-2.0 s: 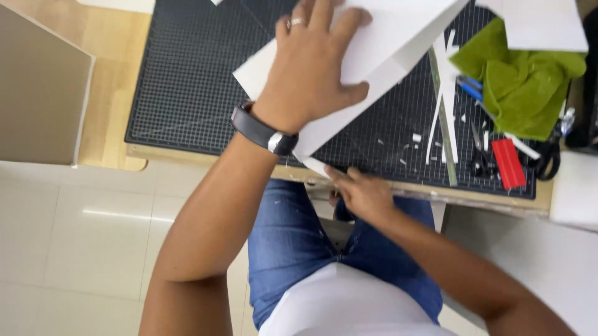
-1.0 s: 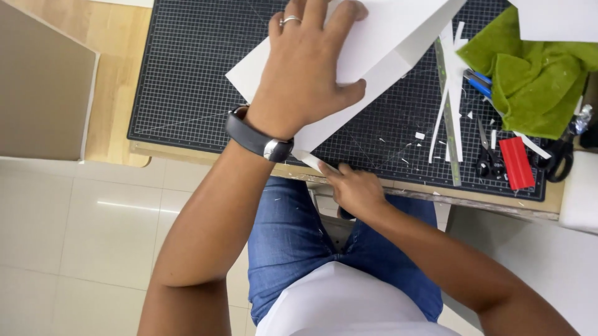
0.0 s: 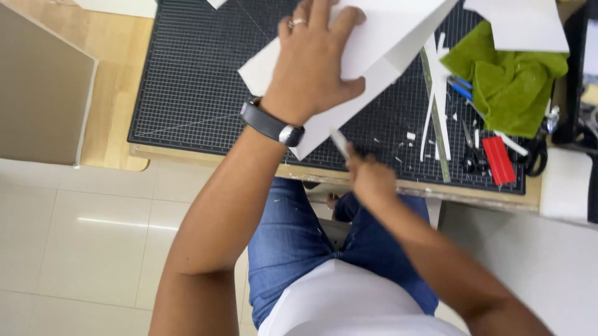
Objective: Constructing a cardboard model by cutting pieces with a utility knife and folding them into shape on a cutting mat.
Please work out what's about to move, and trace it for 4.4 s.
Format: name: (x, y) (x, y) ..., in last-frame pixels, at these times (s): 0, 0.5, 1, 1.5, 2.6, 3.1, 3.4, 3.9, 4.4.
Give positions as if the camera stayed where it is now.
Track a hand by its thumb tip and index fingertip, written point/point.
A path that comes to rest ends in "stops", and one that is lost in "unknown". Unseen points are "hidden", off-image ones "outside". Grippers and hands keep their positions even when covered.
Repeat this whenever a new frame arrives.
white bone folder: (346, 149) (328, 166) (382, 117) (388, 113) (405, 89) (408, 91) (344, 147) (331, 164) (387, 111)
left hand: (360, 81)/(357, 21) (361, 82)/(358, 22) (360, 83)/(356, 25) (356, 86)/(352, 25) (351, 89)/(353, 26) (351, 89)/(351, 27) (357, 81)/(355, 16) stops
right hand: (350, 164)/(348, 145) (336, 185)/(329, 169) (382, 129)/(391, 128) (387, 127)/(394, 137) (407, 99)/(406, 91) (411, 103)/(411, 89) (353, 169)/(346, 161) (341, 182)/(333, 164) (389, 121)/(395, 135)

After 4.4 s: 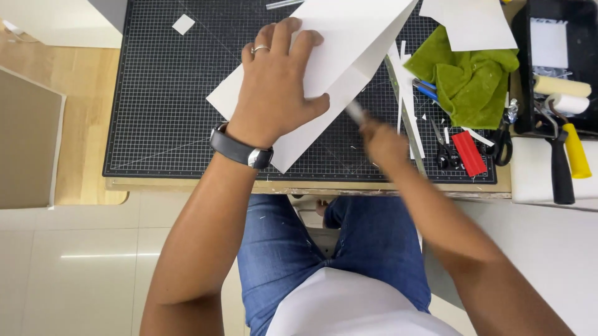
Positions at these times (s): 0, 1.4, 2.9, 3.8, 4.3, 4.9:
white cardboard box tray: (318, 63) (296, 128) (294, 130) (294, 132) (296, 127) (297, 141)
white bone folder: (361, 118) (377, 172) (391, 85) (379, 105) (401, 110) (406, 145)
left hand: (323, 98)/(313, 42) (260, 123)/(255, 78) (314, 167)/(336, 118) (314, 169)/(337, 120) (317, 170)/(322, 142) (383, 175)/(387, 158)
right hand: (364, 127)/(372, 139) (385, 179)/(370, 165) (390, 91)/(390, 78) (378, 104)/(380, 92) (402, 116)/(404, 104) (410, 156)/(408, 142)

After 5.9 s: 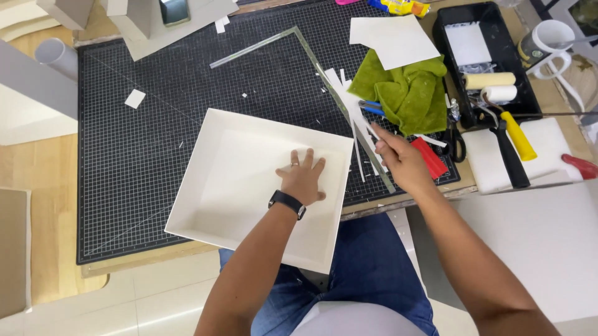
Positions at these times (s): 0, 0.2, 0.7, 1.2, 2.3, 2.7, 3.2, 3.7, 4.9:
white cardboard box tray: (264, 187) (264, 188) (268, 197) (270, 198) (272, 198) (273, 198) (271, 197) (274, 192) (300, 187)
white bone folder: (377, 136) (377, 143) (339, 133) (340, 132) (344, 120) (340, 137) (356, 140) (382, 173) (361, 131)
left hand: (324, 197)/(322, 162) (324, 197)/(322, 162) (339, 190)/(331, 155) (340, 187)/(327, 154) (341, 188)/(327, 155) (343, 188)/(328, 156) (337, 190)/(329, 161) (334, 227)/(345, 203) (341, 183)/(330, 175)
right hand: (379, 144)/(376, 127) (377, 147)/(375, 130) (340, 140)/(337, 129) (342, 137)/(338, 128) (351, 131)/(343, 114) (342, 146)/(339, 132) (361, 150)/(358, 140) (385, 179)/(382, 168) (361, 139)/(360, 128)

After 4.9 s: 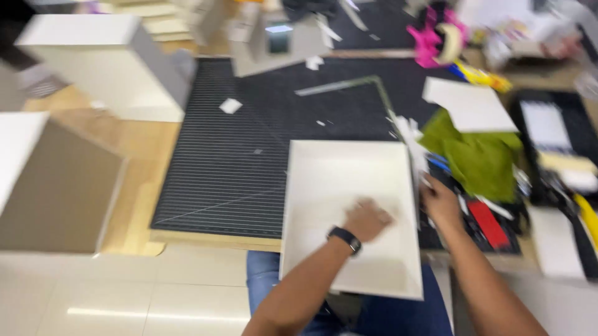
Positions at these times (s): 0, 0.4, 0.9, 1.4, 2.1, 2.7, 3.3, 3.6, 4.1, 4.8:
white cardboard box tray: (351, 215) (359, 213) (366, 202) (311, 149) (113, 69) (119, 92) (132, 113) stops
white bone folder: (422, 177) (426, 175) hidden hidden hidden hidden (453, 213) stops
left hand: (394, 220)/(384, 210) (426, 240)/(408, 220) (291, 227)/(284, 207) (200, 195)/(186, 163) (180, 189)/(156, 181) (178, 190)/(158, 180) (191, 195)/(172, 183) (199, 198)/(181, 182) (305, 146)/(285, 127) (369, 167)/(361, 141)
right hand: (421, 185)/(422, 175) (428, 195)/(430, 180) (412, 180)/(405, 183) (347, 128)/(335, 104) (99, 95)/(104, 32) (111, 120)/(117, 64) (251, 159)/(252, 132) (257, 249)/(252, 218) (377, 177)/(394, 154) (331, 211)/(331, 184)

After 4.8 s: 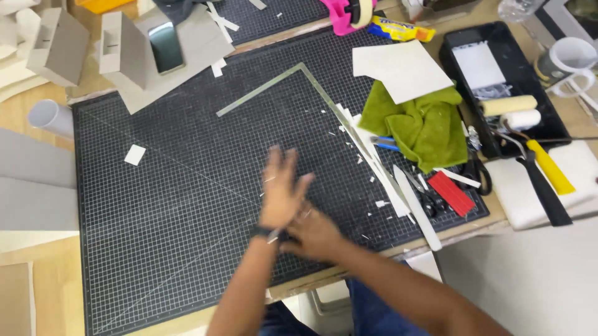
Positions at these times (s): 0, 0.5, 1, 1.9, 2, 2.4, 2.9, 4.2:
L-shaped metal ruler: (320, 89) (321, 89) (338, 60) (332, 59) stops
green cloth: (418, 126) (418, 126) (430, 119) stops
bunch of white paper strips: (374, 159) (374, 147) (384, 97) (405, 145) stops
small white paper square: (135, 155) (135, 155) (135, 155) (349, 119) (378, 114) hidden hidden hidden
large grey cardboard sheet: (528, 285) (528, 285) (528, 285) (528, 285) (528, 285) (528, 285) (528, 285) (550, 280)
left hand: (309, 179)/(291, 152) (315, 218)/(282, 197) (346, 175)/(329, 145) (374, 126)/(348, 106) (400, 134)/(381, 104) (254, 204)/(230, 190) (448, 256)/(437, 221) outside/(536, 305)
right hand: (285, 242)/(275, 211) (339, 176)/(338, 143) (361, 133)/(364, 107) (266, 291)/(248, 269) (274, 260)/(264, 227) (349, 191)/(358, 161) (468, 244)/(457, 220) outside

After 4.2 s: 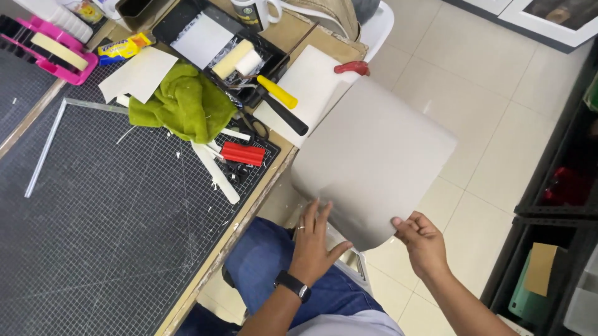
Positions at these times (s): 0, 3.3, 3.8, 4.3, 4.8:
large grey cardboard sheet: (372, 163) outside outside outside outside
left hand: (352, 242)/(330, 203) outside outside outside outside
right hand: (396, 220)/(401, 219) outside outside (143, 314)/(154, 311) unknown

